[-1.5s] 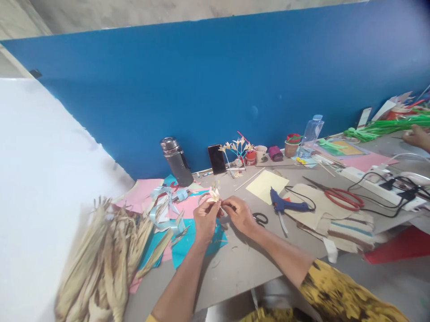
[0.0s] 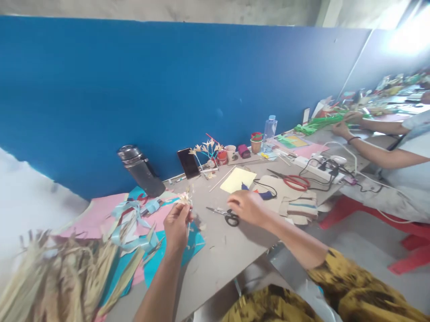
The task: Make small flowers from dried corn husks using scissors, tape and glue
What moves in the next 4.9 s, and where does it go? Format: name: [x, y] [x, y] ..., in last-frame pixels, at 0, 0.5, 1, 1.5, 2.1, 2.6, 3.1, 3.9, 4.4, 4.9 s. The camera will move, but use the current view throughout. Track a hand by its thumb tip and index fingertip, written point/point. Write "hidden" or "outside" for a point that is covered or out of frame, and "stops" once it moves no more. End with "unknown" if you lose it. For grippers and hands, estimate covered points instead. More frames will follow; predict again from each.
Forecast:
corn husk flower with stem: [185, 199] [170, 199] [165, 200] [159, 213] [161, 233] [134, 254] [127, 260] [144, 238] [170, 229] [166, 215]
white tape roll: [181, 206] [181, 206] [181, 206] [181, 206] [181, 206] [182, 210] [182, 205] [180, 228] [197, 225] [195, 212]
left hand: [190, 204]/[188, 208] [177, 202]/[176, 205] [175, 203]/[174, 206] [167, 218]/[164, 220] [166, 232]/[167, 235] [142, 253]/[145, 255] [135, 260]/[140, 260] [156, 240]/[159, 244] [176, 231]/[179, 234] [173, 217]/[176, 224]
right hand: [230, 202]/[227, 207] [264, 197]/[264, 201] [278, 206]/[276, 211] [249, 221]/[249, 226] [231, 229]/[233, 237] [184, 201]/[187, 195] [185, 197]/[188, 191] [200, 211]/[205, 221] [205, 207]/[207, 213] [213, 192]/[218, 202]

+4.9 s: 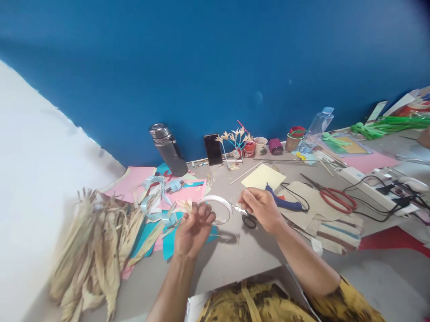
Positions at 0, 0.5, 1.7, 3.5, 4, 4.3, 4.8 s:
corn husk flower with stem: [187, 207] [195, 225] [214, 224] [199, 213] [198, 210] [198, 212] [199, 214]
white tape roll: [216, 210] [217, 210] [231, 225] [226, 230] [223, 227] [222, 228] [220, 232]
large red-handled scissors: [330, 194] [330, 194] [330, 194] hidden [332, 183] [331, 187] [329, 194]
left hand: [194, 212]/[195, 216] [203, 226]/[198, 228] [220, 232]/[223, 225] [206, 221]/[206, 223] [205, 217]/[209, 220] [204, 218]/[207, 219] [205, 222]/[205, 224]

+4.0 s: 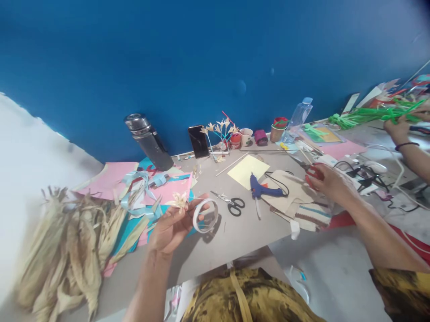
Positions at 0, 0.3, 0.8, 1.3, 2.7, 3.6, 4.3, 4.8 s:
corn husk flower with stem: [179, 201] [179, 203] [180, 205] [178, 203] [182, 197] [150, 197] [161, 193] [167, 195]
white tape roll: [206, 216] [204, 216] [200, 221] [193, 220] [189, 215] [176, 216] stops
small black-handled scissors: [230, 202] [230, 202] [226, 203] [225, 205] [227, 210] [216, 219] [222, 225] [222, 225]
large red-handled scissors: [309, 169] [308, 173] [306, 180] stops
short strip of white tape: hidden hidden hidden hidden [207, 193] hidden [223, 198] [200, 212]
left hand: [186, 207]/[190, 209] [185, 208]/[189, 209] [187, 212]/[187, 214] [185, 208]/[185, 209] [188, 205]/[181, 206] [158, 200]/[156, 201] [169, 197]/[167, 199] [176, 197]/[173, 199]

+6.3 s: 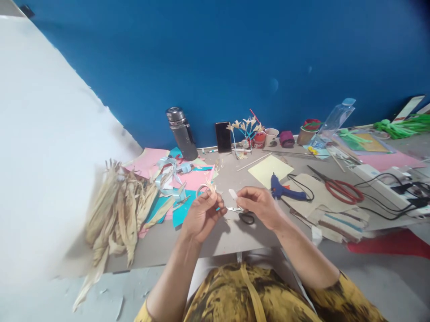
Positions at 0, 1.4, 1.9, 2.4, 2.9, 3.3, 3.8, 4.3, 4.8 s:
corn husk flower with stem: [212, 190] [211, 190] [204, 196] [183, 201] [188, 204] [188, 203] [189, 204] [193, 202] [194, 202]
short strip of white tape: [232, 193] [229, 201] [226, 214] [213, 208] [219, 207] [221, 207] stops
left hand: [219, 194]/[215, 199] [216, 199]/[219, 202] [218, 206]/[217, 212] [208, 205]/[202, 214] [207, 200]/[202, 212] [210, 202]/[203, 213] [211, 204]/[205, 215] [217, 204]/[215, 212] [223, 209]/[219, 214]
right hand: [234, 201]/[236, 204] [231, 208]/[235, 213] [226, 215]/[230, 219] [248, 197]/[240, 206] [232, 212]/[231, 216] [232, 213]/[231, 217] [239, 209]/[237, 215] [222, 205]/[224, 209] [233, 208]/[224, 207]

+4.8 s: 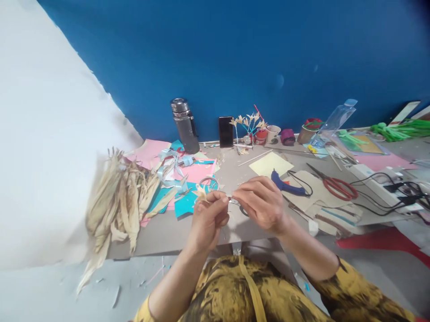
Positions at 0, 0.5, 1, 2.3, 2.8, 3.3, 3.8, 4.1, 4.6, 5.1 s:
right hand: [239, 198]/[230, 197] [240, 201]/[224, 199] [238, 195]/[232, 196] [233, 200]/[238, 207] [233, 200]/[238, 208] stops

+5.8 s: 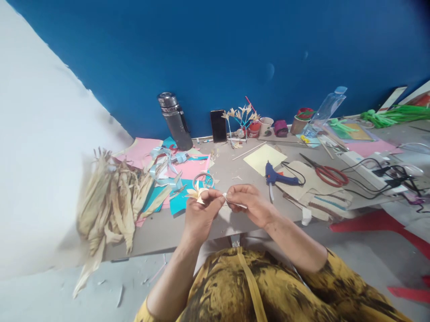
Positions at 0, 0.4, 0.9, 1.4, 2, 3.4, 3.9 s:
right hand: [226, 197]/[233, 204] [224, 199]/[231, 206] [228, 192]/[230, 206] [233, 189]/[230, 198] [233, 196]/[227, 197] [229, 201]/[222, 197] [226, 200]/[229, 202]

